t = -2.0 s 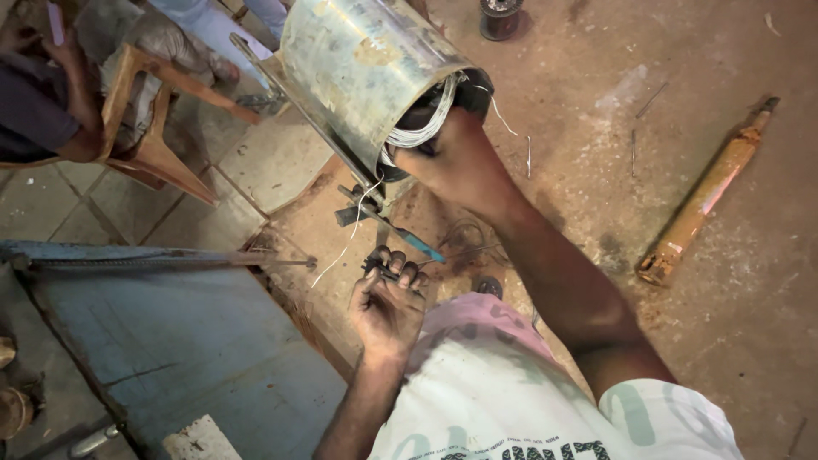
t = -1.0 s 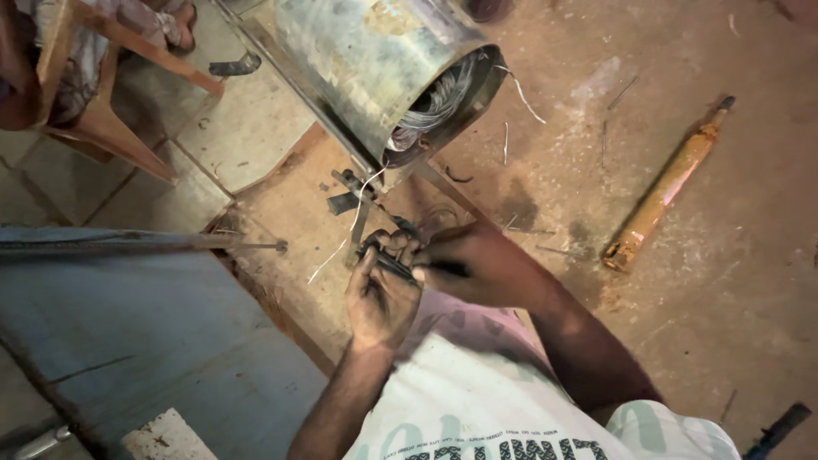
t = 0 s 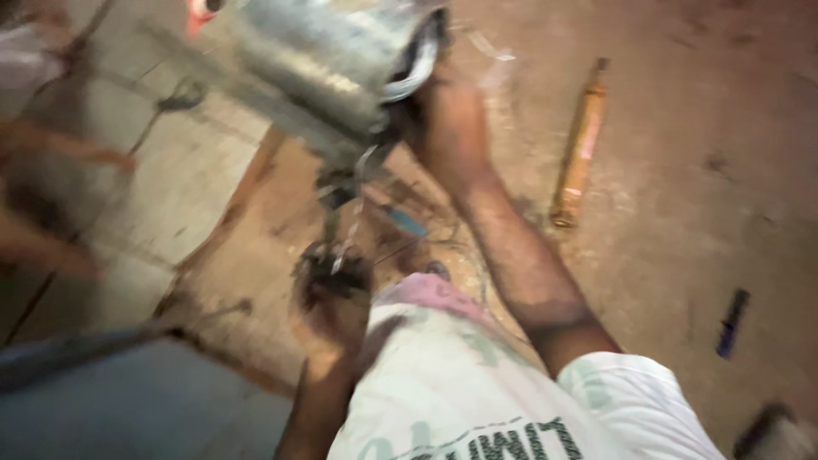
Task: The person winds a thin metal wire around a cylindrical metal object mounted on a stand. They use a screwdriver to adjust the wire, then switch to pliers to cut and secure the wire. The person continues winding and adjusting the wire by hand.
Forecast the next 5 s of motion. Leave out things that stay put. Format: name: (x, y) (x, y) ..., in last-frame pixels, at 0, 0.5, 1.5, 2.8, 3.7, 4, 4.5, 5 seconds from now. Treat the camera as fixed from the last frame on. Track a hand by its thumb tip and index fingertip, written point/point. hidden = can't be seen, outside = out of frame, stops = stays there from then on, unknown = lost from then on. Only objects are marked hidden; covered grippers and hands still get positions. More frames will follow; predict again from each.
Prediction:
bunch of thin black sticks: (335, 272) (327, 274) (361, 269) (386, 269) (390, 267) (388, 267) (382, 266) (379, 277)
single thin black stick: hidden hidden hidden (426, 102) (407, 96) (405, 96) (422, 75) hidden
left hand: (298, 266)/(314, 254) (298, 251)/(316, 247) (335, 257)/(356, 240) (367, 269)/(379, 229) (354, 269)/(383, 242) (353, 271)/(382, 246) (358, 266)/(387, 260) (359, 274)/(385, 283)
right hand: (393, 104)/(393, 89) (364, 104)/(377, 68) (434, 150)/(440, 126) (453, 121)/(455, 111) (407, 102)/(407, 87) (412, 108)/(412, 88) (451, 90)/(459, 89) (442, 66)/(459, 70)

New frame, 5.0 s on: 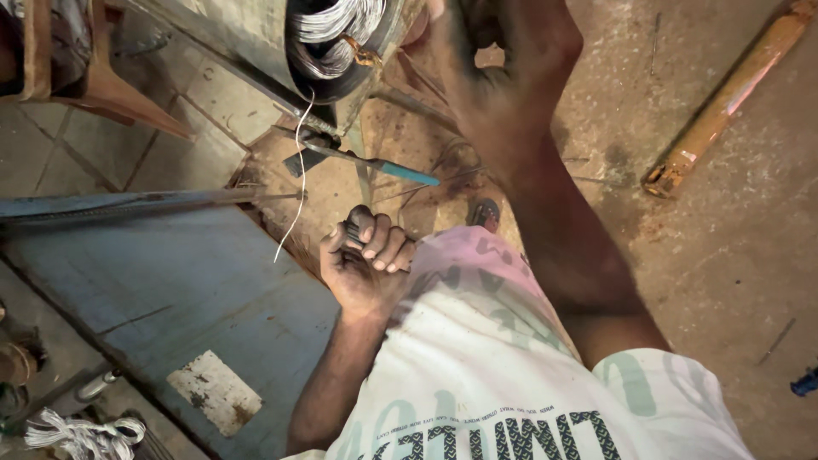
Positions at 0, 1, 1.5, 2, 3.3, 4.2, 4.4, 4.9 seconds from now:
right hand: outside/(463, 7) outside/(456, 16) outside/(449, 24) outside/(432, 21) outside/(465, 41) outside/(434, 37) outside/(448, 39) outside/(441, 48)

